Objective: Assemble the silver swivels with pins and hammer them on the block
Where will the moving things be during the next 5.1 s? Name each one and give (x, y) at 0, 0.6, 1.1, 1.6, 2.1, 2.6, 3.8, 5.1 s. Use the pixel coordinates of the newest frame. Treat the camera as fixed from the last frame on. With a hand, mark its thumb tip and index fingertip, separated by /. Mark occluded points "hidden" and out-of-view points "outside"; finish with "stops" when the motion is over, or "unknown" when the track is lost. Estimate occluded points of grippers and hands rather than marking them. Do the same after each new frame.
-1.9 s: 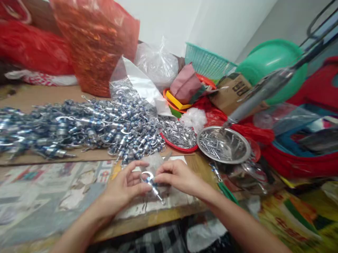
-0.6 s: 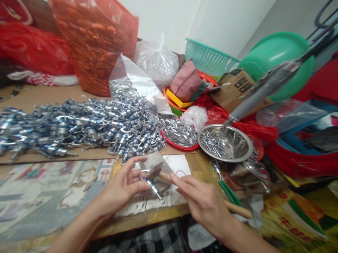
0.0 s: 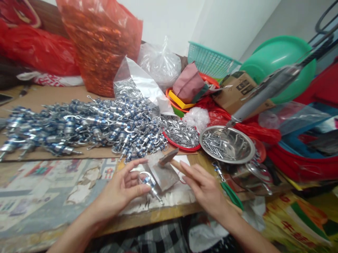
wooden-handled hammer: (190, 174) (202, 177) stops
silver and blue swivel hook: (150, 185) (95, 204) stops
silver and blue swivel hook: hidden hidden (158, 170) (153, 178) (153, 178) (159, 183) (158, 189) (154, 183)
left hand: (150, 186)/(146, 163) (140, 154)/(139, 145) (159, 173)/(165, 157) (160, 182)/(157, 147) (159, 185)/(158, 172) (160, 187)/(162, 186) (155, 180)/(154, 186) (154, 174)/(146, 153)
right hand: (188, 176)/(179, 162) (179, 139)/(178, 137) (179, 143)/(175, 142) (159, 173)/(148, 174) (163, 181)/(154, 181) (167, 189)/(160, 186) (167, 202)/(155, 193) (180, 143)/(177, 143)

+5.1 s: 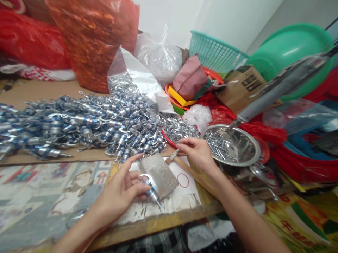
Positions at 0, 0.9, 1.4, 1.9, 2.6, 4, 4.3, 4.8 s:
wooden-handled hammer: (196, 176) (199, 179) (207, 188) (200, 180) stops
silver and blue swivel hook: (151, 190) (151, 190) (152, 191) (152, 191) (159, 187) (157, 187) (155, 191) (150, 190)
left hand: (151, 180)/(143, 156) (151, 183)/(144, 157) (151, 184)/(144, 156) (150, 183)/(150, 171) (152, 186)/(158, 184) (155, 185)/(155, 191) (153, 186)/(155, 185) (153, 187)/(147, 160)
right hand: (181, 144)/(177, 144) (184, 171)/(181, 158) (200, 195)/(189, 176) (190, 179)/(186, 163) (186, 143)/(181, 142) (169, 205)/(156, 198) (166, 198)/(151, 195) (191, 141)/(188, 135)

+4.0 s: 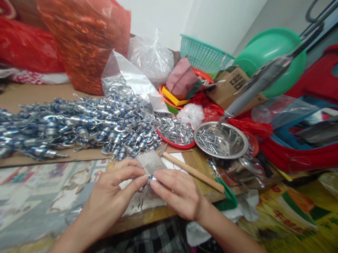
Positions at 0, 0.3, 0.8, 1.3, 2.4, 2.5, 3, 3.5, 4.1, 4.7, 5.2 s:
wooden-handled hammer: (190, 169) (190, 169) (190, 169) (190, 169) (190, 169) (191, 171) (197, 168) (187, 170) (186, 166) stops
silver and blue swivel hook: (151, 179) (149, 183) (145, 183) (147, 182) (147, 185) (147, 185) (147, 185) (148, 186) (152, 179) (154, 181) (154, 181)
left hand: (149, 176)/(149, 183) (147, 178)/(149, 177) (147, 179)/(142, 157) (147, 183)/(142, 156) (148, 183)/(143, 156) (148, 183)/(143, 156) (147, 182)/(143, 156) (148, 182)/(148, 174) (146, 177)/(149, 177) (149, 178)/(151, 178) (146, 181)/(149, 180)
right hand: (162, 193)/(149, 187) (159, 188)/(145, 185) (184, 138)/(182, 133) (173, 143)/(171, 142) (163, 162)/(158, 163) (172, 157)/(170, 154) (188, 174)/(181, 156) (183, 174)/(179, 159) (179, 137)/(173, 135) (180, 136)/(177, 135) (172, 143)/(170, 134)

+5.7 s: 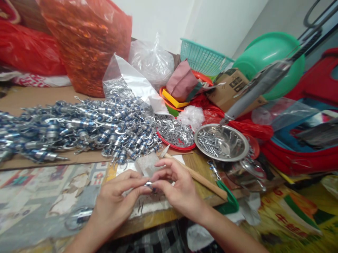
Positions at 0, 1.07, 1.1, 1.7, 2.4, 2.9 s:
left hand: (147, 185)/(154, 186) (150, 184)/(141, 162) (150, 183)/(141, 161) (145, 186)/(140, 159) (149, 187)/(143, 157) (149, 186)/(143, 158)
right hand: (155, 184)/(155, 167) (172, 153)/(167, 151) (176, 145)/(172, 143) (180, 136)/(176, 137) (152, 173)/(144, 178) (154, 197)/(142, 190)

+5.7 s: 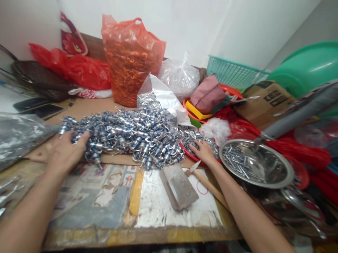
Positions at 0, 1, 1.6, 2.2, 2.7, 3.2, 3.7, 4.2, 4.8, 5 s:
handful of silver and blue swivels: (79, 141) (124, 186) (133, 180) stops
silver and blue swivel hook: hidden hidden (178, 190) (176, 195) (184, 202) (183, 206) (178, 198) (176, 199) stops
left hand: (94, 136)/(79, 132) (122, 208)/(121, 195) (178, 194)/(177, 190) (174, 193)/(177, 189) (178, 200)/(182, 197) (180, 204)/(181, 210) (178, 197)/(167, 168) (180, 197)/(170, 166) (180, 201)/(169, 164) (180, 202)/(168, 163)
right hand: (192, 145)/(194, 141) (209, 152)/(205, 148) (186, 190)/(179, 191) (179, 194)/(176, 197) (189, 211)/(187, 203) (195, 216)/(184, 214) (193, 177)/(188, 174) (209, 151)/(203, 148) (187, 199)/(179, 199) (185, 204)/(177, 201)

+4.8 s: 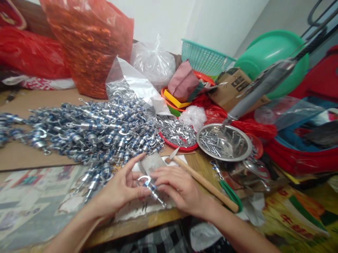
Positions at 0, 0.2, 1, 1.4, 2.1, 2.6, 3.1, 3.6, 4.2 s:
wooden-handled hammer: (202, 180) (202, 180) (202, 180) (202, 180) (195, 174) (196, 192) (192, 173) stops
silver and blue swivel hook: (152, 188) (153, 190) (151, 187) (150, 187) (151, 187) (151, 187) (149, 179) (157, 179) (153, 177)
left hand: (154, 189)/(146, 155) (154, 190)/(145, 155) (152, 190)/(145, 156) (152, 190)/(145, 154) (151, 189)/(144, 154) (152, 188)/(144, 154) (150, 179)/(148, 168) (149, 178)/(154, 179) (152, 178)/(150, 154)
right hand: (160, 185)/(153, 187) (160, 191)/(151, 190) (163, 185)/(158, 186) (152, 181)/(147, 182) (190, 173)/(189, 171) (193, 197)/(176, 182) (185, 161)/(181, 156) (185, 137)/(180, 137) (156, 173)/(150, 166)

